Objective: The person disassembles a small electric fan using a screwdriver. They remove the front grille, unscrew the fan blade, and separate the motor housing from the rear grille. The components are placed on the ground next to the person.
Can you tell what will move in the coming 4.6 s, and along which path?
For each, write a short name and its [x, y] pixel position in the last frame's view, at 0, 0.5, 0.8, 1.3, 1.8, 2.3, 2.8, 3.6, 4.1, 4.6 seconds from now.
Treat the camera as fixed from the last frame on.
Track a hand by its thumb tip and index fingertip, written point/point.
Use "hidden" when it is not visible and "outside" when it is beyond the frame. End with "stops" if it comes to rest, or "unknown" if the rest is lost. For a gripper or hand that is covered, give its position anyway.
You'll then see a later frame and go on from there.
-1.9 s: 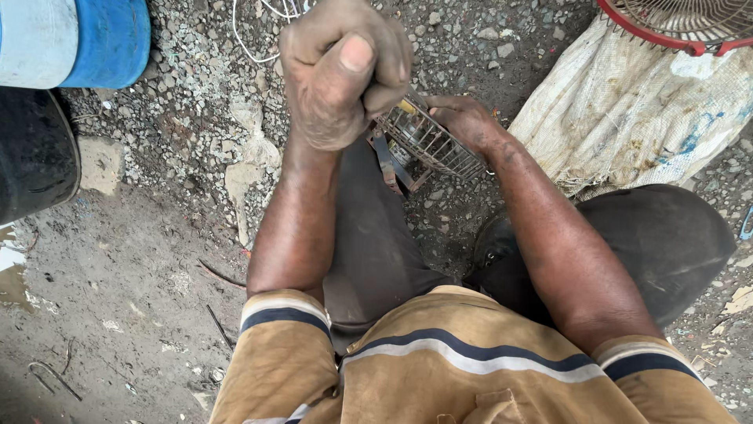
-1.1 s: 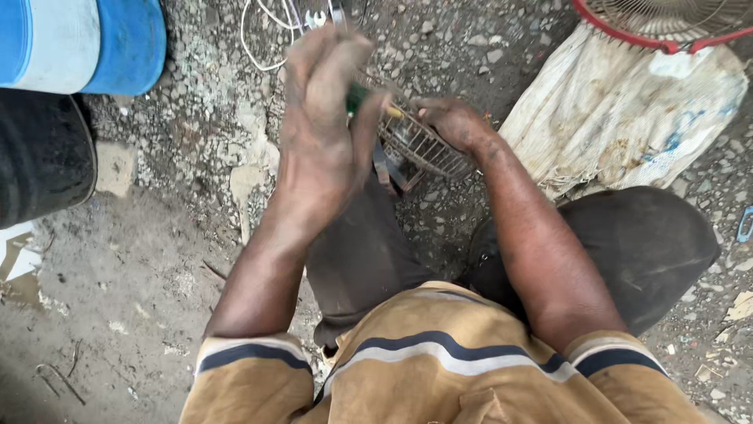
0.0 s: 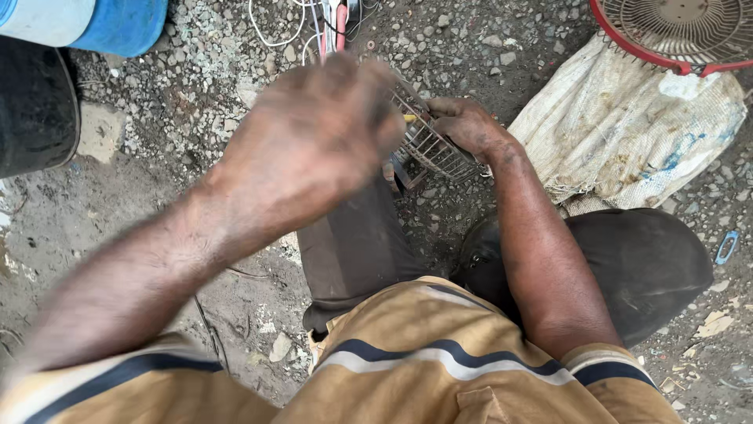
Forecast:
green-handled screwdriver with yellow shaft: [407, 118] [408, 118] [409, 118] [411, 119] [398, 140] [207, 165] [335, 114] stops
small fan with motor, blades and rear grille: [424, 141] [446, 158] [434, 157] [401, 138] [393, 130] [397, 131] [404, 136] [430, 129] [361, 194] [358, 196]
left hand: [371, 127]/[358, 112] [366, 119]/[344, 105] [360, 132]/[340, 127] [328, 149]/[317, 138] [314, 160]/[301, 157] [193, 204]/[174, 192] [289, 116]/[285, 108] [398, 134]/[409, 127] [327, 179]/[345, 171] [310, 200]/[323, 182]
right hand: [435, 129]/[423, 104] [429, 123]/[427, 111] [425, 127]/[427, 114] [425, 144]/[416, 127] [423, 143]/[418, 128] [425, 140]/[418, 115] [411, 129]/[423, 100] [438, 127]/[445, 109] [394, 218]/[369, 122] [381, 203]/[386, 141]

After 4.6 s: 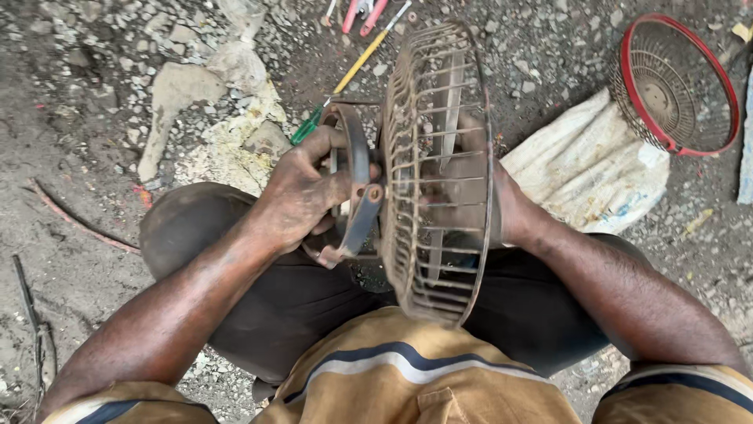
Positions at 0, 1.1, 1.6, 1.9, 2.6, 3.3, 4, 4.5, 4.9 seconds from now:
small fan with motor, blades and rear grille: [406, 183] [414, 91] [431, 95] [448, 90] [473, 91] [462, 60] [471, 128] [450, 84] [423, 104]
left hand: [366, 175]/[358, 155] [403, 126]/[387, 77] [405, 89]/[388, 78] [430, 113]/[425, 59] [435, 116]/[436, 51] [443, 117]/[424, 43] [453, 158]/[455, 88] [458, 133]/[446, 130] [442, 167]/[434, 176]
right hand: [433, 197]/[438, 129] [438, 140]/[446, 121] [426, 157]/[438, 117] [644, 118]/[627, 114] [488, 144]/[493, 102] [564, 53]/[548, 80] [526, 84]/[530, 123] [531, 89]/[514, 88] [441, 122]/[432, 121]

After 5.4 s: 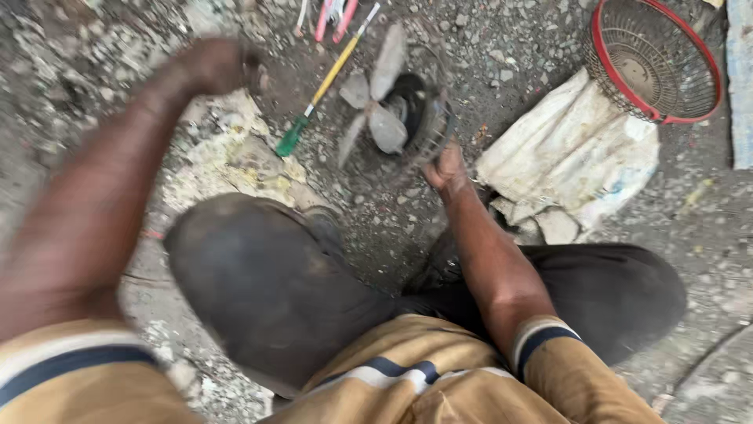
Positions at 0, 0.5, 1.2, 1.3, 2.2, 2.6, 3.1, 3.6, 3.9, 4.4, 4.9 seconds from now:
green-handled screwdriver with yellow shaft: [326, 82] [332, 74] [284, 111] [271, 115] [274, 117] [288, 116] [273, 103] [272, 111] [280, 99] stops
small fan with motor, blades and rear grille: [401, 104] [409, 151] [379, 100] [378, 95] [390, 92] [388, 83] [387, 84] [383, 88] stops
left hand: [279, 87]/[282, 75] [305, 125]/[301, 124] [205, 146]/[197, 126] [203, 146]/[195, 127] [224, 149]/[218, 131] [227, 150]/[226, 142] [209, 128]/[208, 125] [204, 137]/[195, 119] [214, 134]/[205, 108] stops
right hand: [423, 120]/[413, 115] [449, 130]/[427, 129] [418, 88]/[401, 89] [417, 81]/[401, 83] [425, 82]/[416, 79] [420, 80]/[412, 79] [414, 79]/[408, 72] [412, 85]/[408, 77] [416, 82]/[411, 78] [409, 85]/[407, 76] [410, 84]/[409, 74]

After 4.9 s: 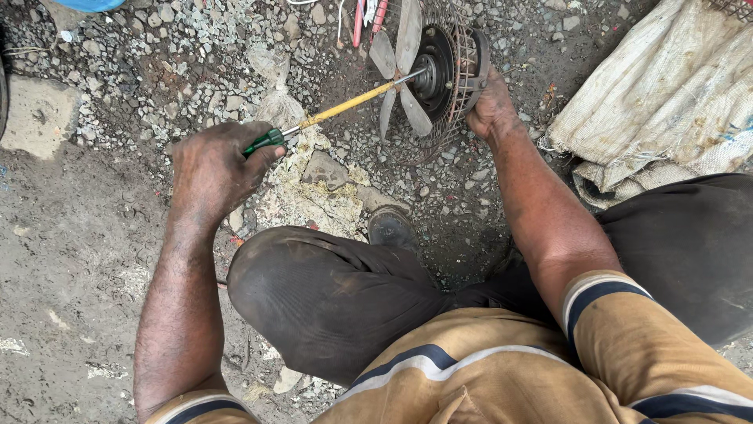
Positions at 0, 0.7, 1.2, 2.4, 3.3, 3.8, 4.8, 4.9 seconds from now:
green-handled screwdriver with yellow shaft: [329, 113] [321, 83] [347, 95] [367, 120] [384, 141] [376, 147] [383, 128] [384, 136]
small fan with motor, blades and rear grille: [429, 74] [431, 75] [456, 78] [464, 83] [476, 92] [476, 101] [474, 91] [474, 90]
left hand: [283, 153]/[273, 135] [264, 104]/[257, 86] [296, 140]/[285, 116] [300, 166]/[287, 177] [282, 172]/[274, 179] [282, 177]/[270, 180] [276, 160]/[260, 175] [278, 166]/[268, 185]
right hand: [459, 64]/[457, 53] [461, 68]/[448, 57] [496, 56]/[481, 61] [495, 50]/[474, 52] [476, 58]/[459, 50] [479, 67]/[464, 62] [480, 65]/[465, 55] [483, 64]/[467, 54]

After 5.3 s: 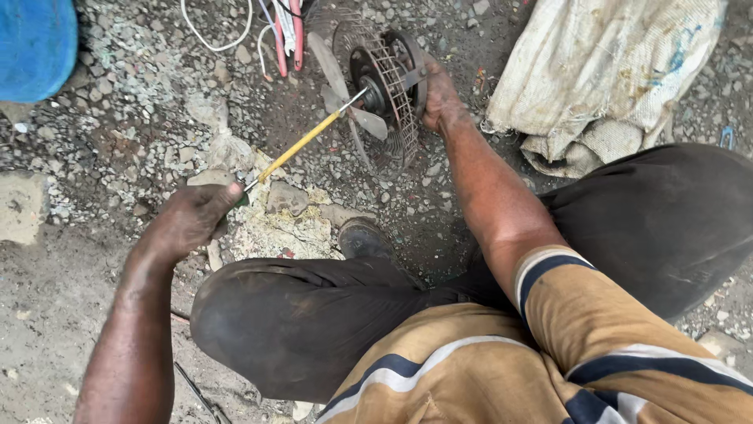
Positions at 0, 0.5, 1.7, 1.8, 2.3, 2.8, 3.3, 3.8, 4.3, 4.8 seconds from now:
green-handled screwdriver with yellow shaft: [293, 150] [280, 181] [272, 163] stops
small fan with motor, blades and rear grille: [376, 90] [383, 77] [384, 64] [384, 64] [384, 64] [384, 64] [384, 64] [384, 64] [384, 64] [375, 81]
left hand: [235, 194]/[230, 208] [248, 228]/[242, 218] unknown
right hand: [413, 45]/[393, 47] [408, 46]/[402, 51] outside outside outside outside outside outside outside [424, 50]/[407, 56]

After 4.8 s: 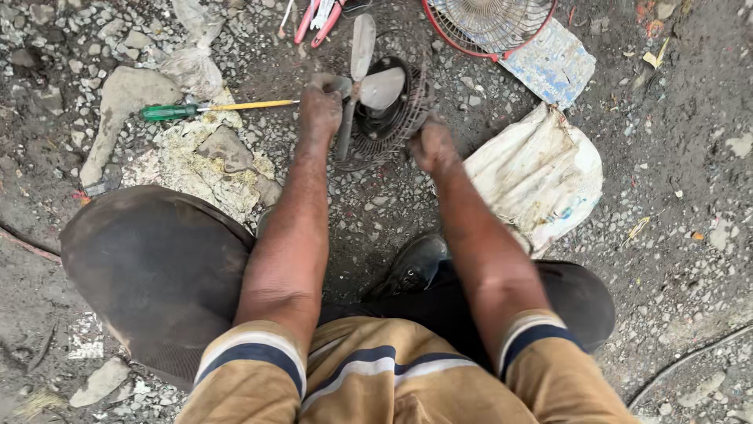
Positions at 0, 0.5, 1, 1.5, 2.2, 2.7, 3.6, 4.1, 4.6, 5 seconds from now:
green-handled screwdriver with yellow shaft: [220, 107] [220, 107] [220, 107] [220, 107] [220, 107] [220, 107] [242, 108] [221, 105] [327, 92] [318, 96]
small fan with motor, blades and rear grille: [382, 100] [378, 86] [389, 80] [374, 83] [396, 101] [386, 87] [392, 95] [391, 93] [391, 88] [387, 89]
left hand: [336, 87]/[341, 73] [325, 115]/[329, 113] [354, 84]/[371, 78] [336, 27]/[348, 12] [392, 75]/[402, 54] [386, 83]/[394, 44] [198, 119]/[197, 101] [134, 139]/[133, 111] [244, 100]/[251, 85] [251, 116]/[246, 96]
right hand: [419, 103]/[404, 98] [416, 78]/[401, 71] [410, 77]/[387, 92] [390, 92]/[379, 81] [424, 94]/[396, 81] [423, 97]/[424, 93] [432, 104]/[434, 100] [425, 96]/[445, 88] [419, 77]/[427, 72] [421, 87]/[426, 74]

